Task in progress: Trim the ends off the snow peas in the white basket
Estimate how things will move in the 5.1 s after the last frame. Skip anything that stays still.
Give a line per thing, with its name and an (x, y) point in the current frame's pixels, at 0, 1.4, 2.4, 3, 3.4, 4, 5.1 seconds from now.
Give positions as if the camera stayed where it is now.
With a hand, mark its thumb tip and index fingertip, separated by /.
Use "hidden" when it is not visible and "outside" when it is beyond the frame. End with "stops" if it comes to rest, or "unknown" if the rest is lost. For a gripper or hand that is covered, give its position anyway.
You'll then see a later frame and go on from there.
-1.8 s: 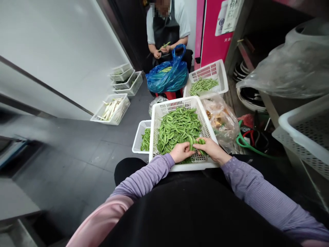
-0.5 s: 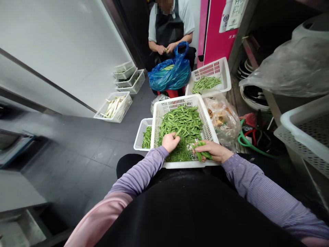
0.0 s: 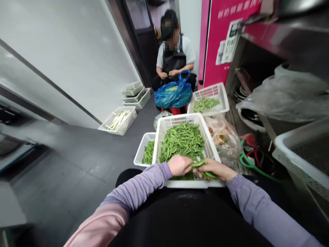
bunch of snow peas: (203, 169) (203, 162) (204, 165) (212, 157) (212, 163) (239, 143) (208, 155)
left hand: (191, 167)/(192, 166) (196, 161)/(196, 166) (193, 168)/(192, 171) (186, 168)/(191, 159) (198, 170)/(190, 172) (199, 174)/(201, 170) (200, 169)/(201, 163)
right hand: (198, 170)/(195, 172) (199, 162)/(198, 161) (197, 168)/(198, 167) (203, 158)/(205, 156) (205, 156)/(207, 157) (233, 134)/(236, 137) (201, 159)/(202, 156)

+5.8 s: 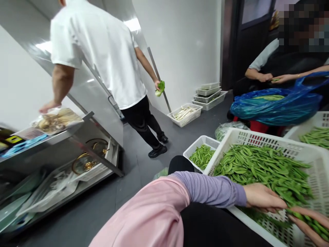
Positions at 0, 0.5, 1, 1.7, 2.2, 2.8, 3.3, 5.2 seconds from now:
bunch of snow peas: (308, 221) outside (310, 219) outside outside outside (318, 216) hidden
left hand: (285, 213)/(280, 212) (272, 202)/(281, 200) (289, 208)/(277, 204) (261, 221)/(261, 223) (263, 208)/(258, 205) (296, 214)/(288, 207) (297, 204)/(296, 205) (271, 214)/(269, 211)

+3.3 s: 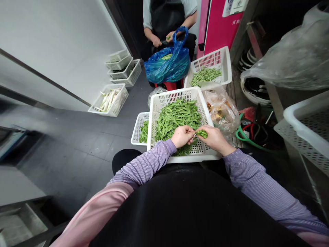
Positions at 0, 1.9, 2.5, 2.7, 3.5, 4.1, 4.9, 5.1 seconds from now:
bunch of snow peas: (202, 134) hidden (203, 132) (204, 132) (210, 131) (208, 128) (202, 130) (201, 131)
left hand: (194, 133)/(194, 135) (192, 144)/(191, 142) (195, 141)/(194, 138) (195, 132)/(194, 137) (191, 144)/(193, 137) (200, 122)/(201, 125) (191, 130)/(195, 129) (193, 129)/(192, 129)

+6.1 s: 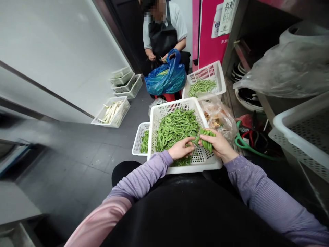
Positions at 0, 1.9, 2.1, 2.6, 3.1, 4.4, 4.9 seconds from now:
small handful of snow peas: hidden hidden hidden (191, 147) (183, 151) (186, 154) (196, 140)
left hand: (192, 151)/(194, 146) (174, 164)/(175, 168) (175, 163)/(177, 167) (179, 151)/(179, 153) (179, 151)/(178, 154) (183, 156)/(182, 160) (183, 163)/(185, 163)
right hand: (200, 136)/(201, 132) (154, 128)/(156, 128) (197, 140)/(196, 142) (191, 149)/(190, 148) (183, 153)/(186, 151) (185, 156)/(185, 158) (194, 141)/(195, 142)

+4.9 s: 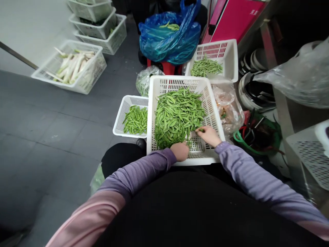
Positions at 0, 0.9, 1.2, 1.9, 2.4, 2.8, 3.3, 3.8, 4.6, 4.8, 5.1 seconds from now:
small handful of snow peas: (200, 130) (191, 135) (198, 138) (200, 144) (218, 135) (196, 146) (203, 135) (202, 127) (207, 156) (208, 156) (202, 155)
left hand: (187, 154)/(186, 152) (183, 141)/(183, 144) (188, 137)/(188, 141) (191, 144)/(192, 149) (189, 150)/(190, 142) (191, 148)/(187, 152) (193, 142)/(191, 148) (187, 145)/(185, 147) (185, 141)/(184, 141) (193, 151)/(196, 147) (196, 155)/(191, 158)
right hand: (197, 131)/(198, 131) (189, 134)/(191, 135) (195, 138)/(195, 136) (195, 143)/(195, 144) (209, 137)/(212, 136) (199, 147)/(196, 147) (207, 130)/(205, 131) (198, 129)/(200, 129) (206, 160)/(203, 160) (208, 159)/(203, 159) (198, 158)/(199, 158)

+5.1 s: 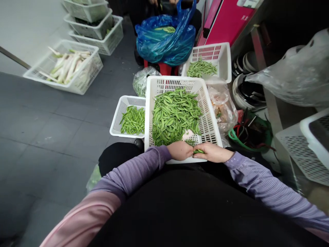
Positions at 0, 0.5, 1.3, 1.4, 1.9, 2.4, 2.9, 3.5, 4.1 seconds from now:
small handful of snow peas: (198, 152) (196, 127) (198, 144) (199, 146) (210, 140) (197, 145) (191, 128) (202, 142) (206, 152)
left hand: (192, 152)/(189, 155) (185, 151)/(190, 147) (191, 145)/(191, 148) (190, 147)/(190, 150) (189, 149)/(193, 139) (190, 146)/(188, 150) (182, 149)/(183, 148) (192, 145)/(191, 147) (182, 139)/(185, 134)
right hand: (195, 155)/(196, 155) (193, 130)/(194, 129) (194, 145)/(195, 145) (193, 146)/(195, 147) (202, 139)/(206, 140) (191, 149)/(194, 149) (188, 128)/(192, 126) (198, 138)/(196, 139) (202, 150)/(194, 147)

